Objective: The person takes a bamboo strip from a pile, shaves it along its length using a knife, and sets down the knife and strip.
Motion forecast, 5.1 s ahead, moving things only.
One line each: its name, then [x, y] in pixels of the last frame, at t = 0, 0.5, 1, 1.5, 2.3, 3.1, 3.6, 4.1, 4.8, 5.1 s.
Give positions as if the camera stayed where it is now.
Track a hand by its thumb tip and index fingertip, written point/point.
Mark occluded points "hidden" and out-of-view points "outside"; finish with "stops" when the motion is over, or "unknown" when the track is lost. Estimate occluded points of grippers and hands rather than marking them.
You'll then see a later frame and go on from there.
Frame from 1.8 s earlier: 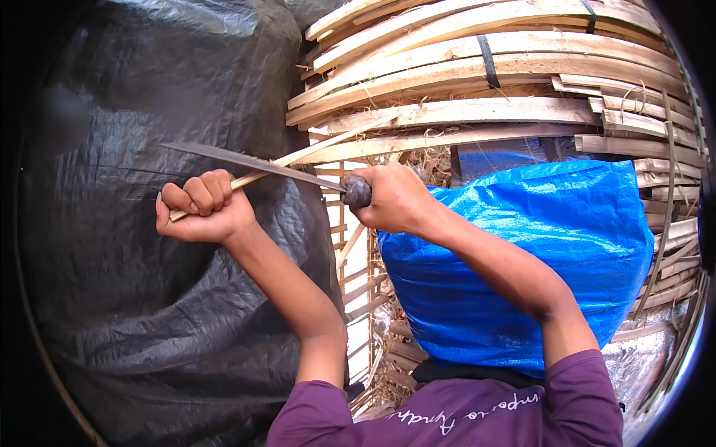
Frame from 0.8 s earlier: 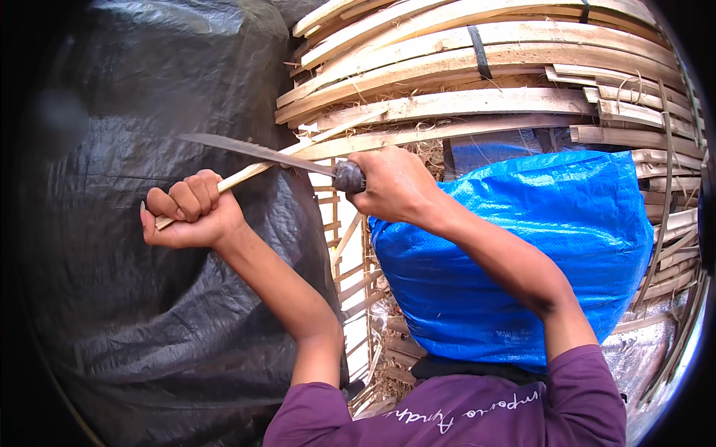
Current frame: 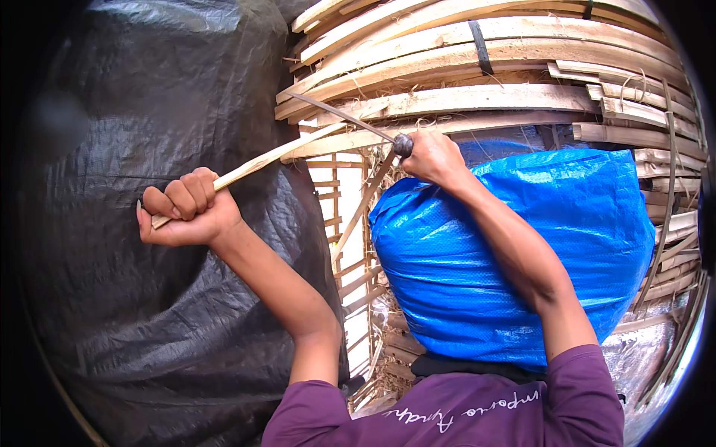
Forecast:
bamboo strip: [277, 153] [273, 149] [271, 146] [270, 143] [272, 142] [277, 148] [275, 151] [267, 145] [265, 133] [264, 121]
long knife with dark handle: [358, 123] [349, 125] [278, 157] [272, 161] [331, 130] [364, 121] [386, 120] [311, 149] [341, 127] [390, 119]
left hand: [139, 207]/[172, 214] [135, 202]/[165, 209] [134, 196]/[164, 199] [131, 194]/[160, 197] [134, 191]/[159, 195] [139, 203]/[167, 211] [139, 207]/[166, 215] [136, 189]/[158, 198] [132, 171]/[152, 177] [128, 147]/[147, 156]
right hand: [413, 157]/[410, 152] [400, 165]/[400, 160] [360, 187]/[359, 178] [354, 188]/[352, 177] [387, 172]/[384, 165] [410, 162]/[411, 157] [419, 157]/[424, 154] [382, 175]/[380, 168] [402, 166]/[402, 161] [429, 158]/[434, 153]

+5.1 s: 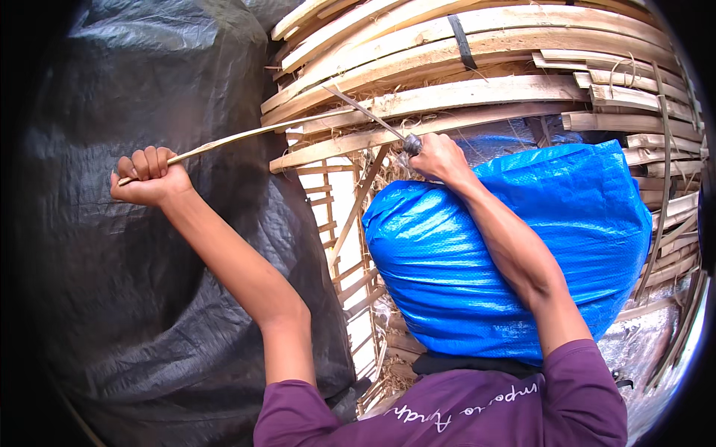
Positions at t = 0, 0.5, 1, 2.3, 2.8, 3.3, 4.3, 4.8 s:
bamboo strip: [248, 133] [250, 137] [246, 147] [239, 133] [240, 141] [249, 143] [253, 155] [250, 156]
long knife with dark handle: [378, 120] [387, 123] [363, 133] [366, 131] [367, 133] [381, 130] [289, 159] [294, 157]
left hand: [116, 171]/[135, 179] [120, 178]/[138, 187] [126, 185]/[142, 197] [120, 154]/[136, 165] [118, 174]/[139, 185] [118, 190]/[145, 205] [131, 236]/[157, 234] [125, 226]/[153, 228]
right hand: [420, 157]/[425, 151] [424, 159]/[432, 154] [414, 163]/[415, 154] [418, 163]/[423, 155] [414, 164]/[419, 157] [417, 161]/[423, 159] [361, 186]/[360, 178] [363, 186]/[365, 179]

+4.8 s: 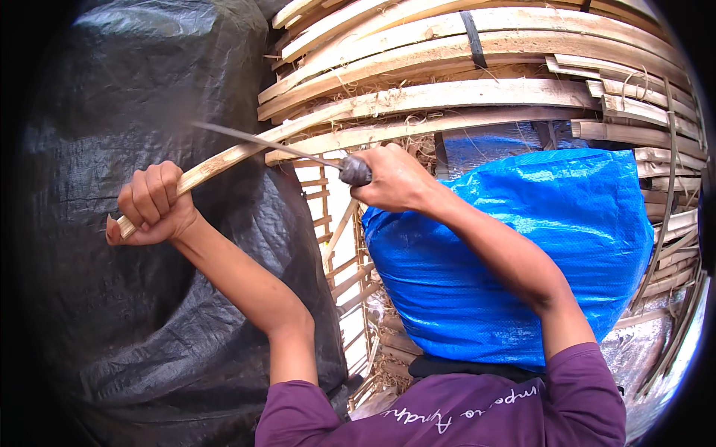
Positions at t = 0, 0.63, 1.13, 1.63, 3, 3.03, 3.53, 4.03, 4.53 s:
bamboo strip: [246, 150] [243, 149] [243, 146] [252, 160] [265, 157] [264, 158] [257, 147] [262, 139] [262, 142]
long knife with dark handle: [293, 151] [313, 142] [373, 125] [302, 146] [295, 145] [286, 149] [315, 133] [334, 125] [363, 120]
left hand: [112, 226]/[142, 227] [111, 218]/[142, 220] [109, 220]/[144, 220] [130, 266]/[163, 252] [139, 274]/[172, 249] [138, 276]/[170, 250] [125, 272]/[159, 243] [116, 257]/[154, 231] [117, 258]/[155, 231]
right hand: [365, 184]/[367, 177] [376, 180]/[378, 173] [409, 164]/[417, 161] [371, 183]/[375, 177] [379, 174]/[376, 167] [374, 177]/[370, 168] [394, 166]/[393, 159] [408, 159]/[409, 154] [424, 153]/[428, 148]

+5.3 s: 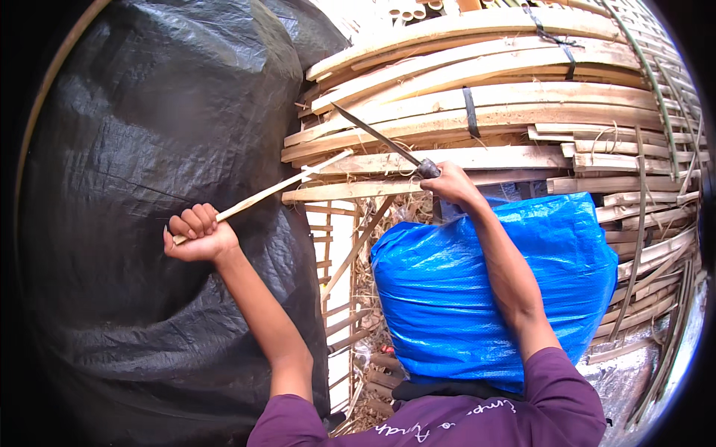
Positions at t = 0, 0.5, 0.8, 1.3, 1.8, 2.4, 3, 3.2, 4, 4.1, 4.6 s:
bamboo strip: [271, 190] [296, 285] [254, 323] [237, 323] [267, 264] [278, 200] [286, 179] stops
long knife with dark handle: [394, 146] [434, 117] [396, 162] [378, 182] [382, 177] [383, 181] [379, 173] [373, 178] [404, 182] [388, 179] [399, 183]
left hand: [165, 229]/[191, 237] [244, 398]/[281, 371] [229, 406]/[257, 385] [217, 387]/[239, 376] [217, 282]/[238, 281] [169, 209]/[207, 219] [161, 181]/[192, 201] [167, 170]/[192, 193] [181, 162]/[191, 187] [180, 163]/[190, 186] [177, 168]/[194, 190]
right hand: [425, 183]/[431, 183] [430, 171]/[451, 175] [424, 209]/[438, 206] [407, 210]/[419, 203] [411, 213]/[419, 206] [411, 216]/[413, 206] [407, 211]/[412, 208] [403, 215]/[411, 211] [430, 213]/[436, 208] [423, 211]/[425, 208] [429, 216]/[432, 211]

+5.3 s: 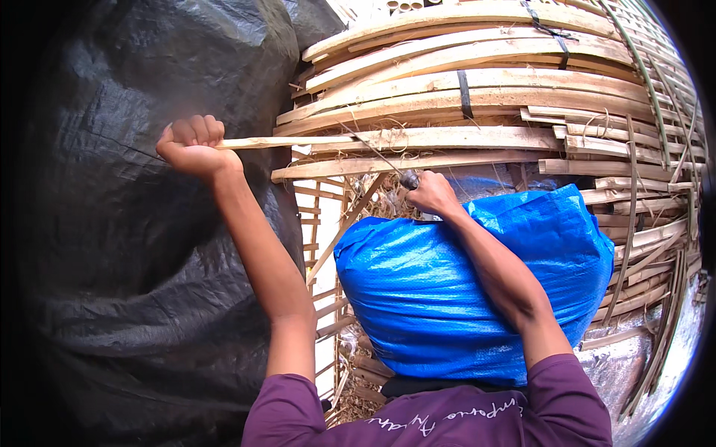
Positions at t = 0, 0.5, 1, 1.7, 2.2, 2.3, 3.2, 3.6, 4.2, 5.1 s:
bamboo strip: [280, 141] [282, 134] [274, 141] [273, 171] [420, 235] [430, 224] [388, 204] [236, 119] [283, 139] [274, 151]
long knife with dark handle: [384, 159] [366, 153] [387, 162] [410, 119] [447, 122] [456, 117] [429, 117] [469, 105] [376, 153] [349, 155]
left hand: [170, 127]/[186, 147] [164, 108]/[188, 144] [159, 121]/[185, 153] [168, 261]/[205, 260] [436, 384]/[411, 356] [435, 411]/[445, 367] [329, 90]/[339, 97] [137, 82]/[159, 93] [204, 130]/[226, 128] [165, 151]/[198, 154]
right hand: [412, 194]/[418, 189] [393, 195]/[392, 190] [406, 197]/[410, 196] [401, 164]/[411, 169] [425, 139]/[412, 146] [428, 139]/[418, 144] [406, 148]/[411, 154] [446, 130]/[450, 136] [403, 194]/[408, 187] [391, 199]/[390, 189]

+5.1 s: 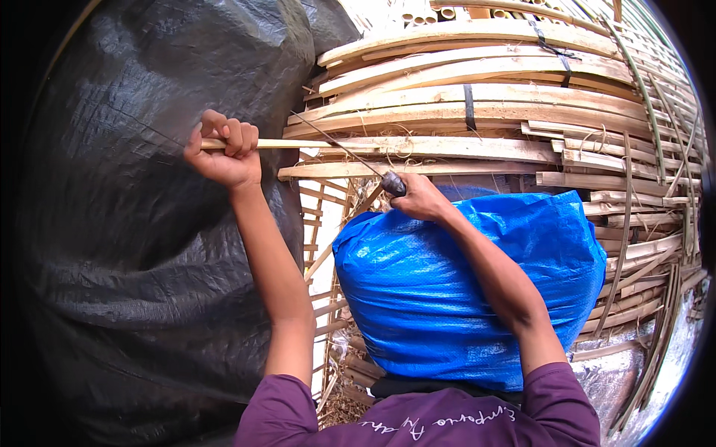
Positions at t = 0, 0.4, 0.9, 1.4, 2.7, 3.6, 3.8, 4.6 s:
bamboo strip: [289, 143] [288, 153] [289, 154] [284, 155] [277, 154] [277, 151] [279, 147] [295, 145]
long knife with dark handle: [356, 156] [360, 160] [338, 163] [332, 171] [371, 167] [378, 167] [353, 165] [371, 154]
left hand: [187, 131]/[218, 137] [178, 155]/[205, 158] [174, 160]/[200, 162] [174, 157]/[201, 160] [172, 155]/[196, 153] [172, 144]/[197, 146] [171, 144]/[192, 151] [179, 178]/[200, 152]
right hand: [392, 201]/[392, 192] [396, 200]/[397, 196] [384, 203]/[382, 197] [385, 207]/[383, 202] [402, 202]/[404, 198] [405, 203]/[407, 200] [395, 203]/[393, 199] [402, 197]/[407, 195]

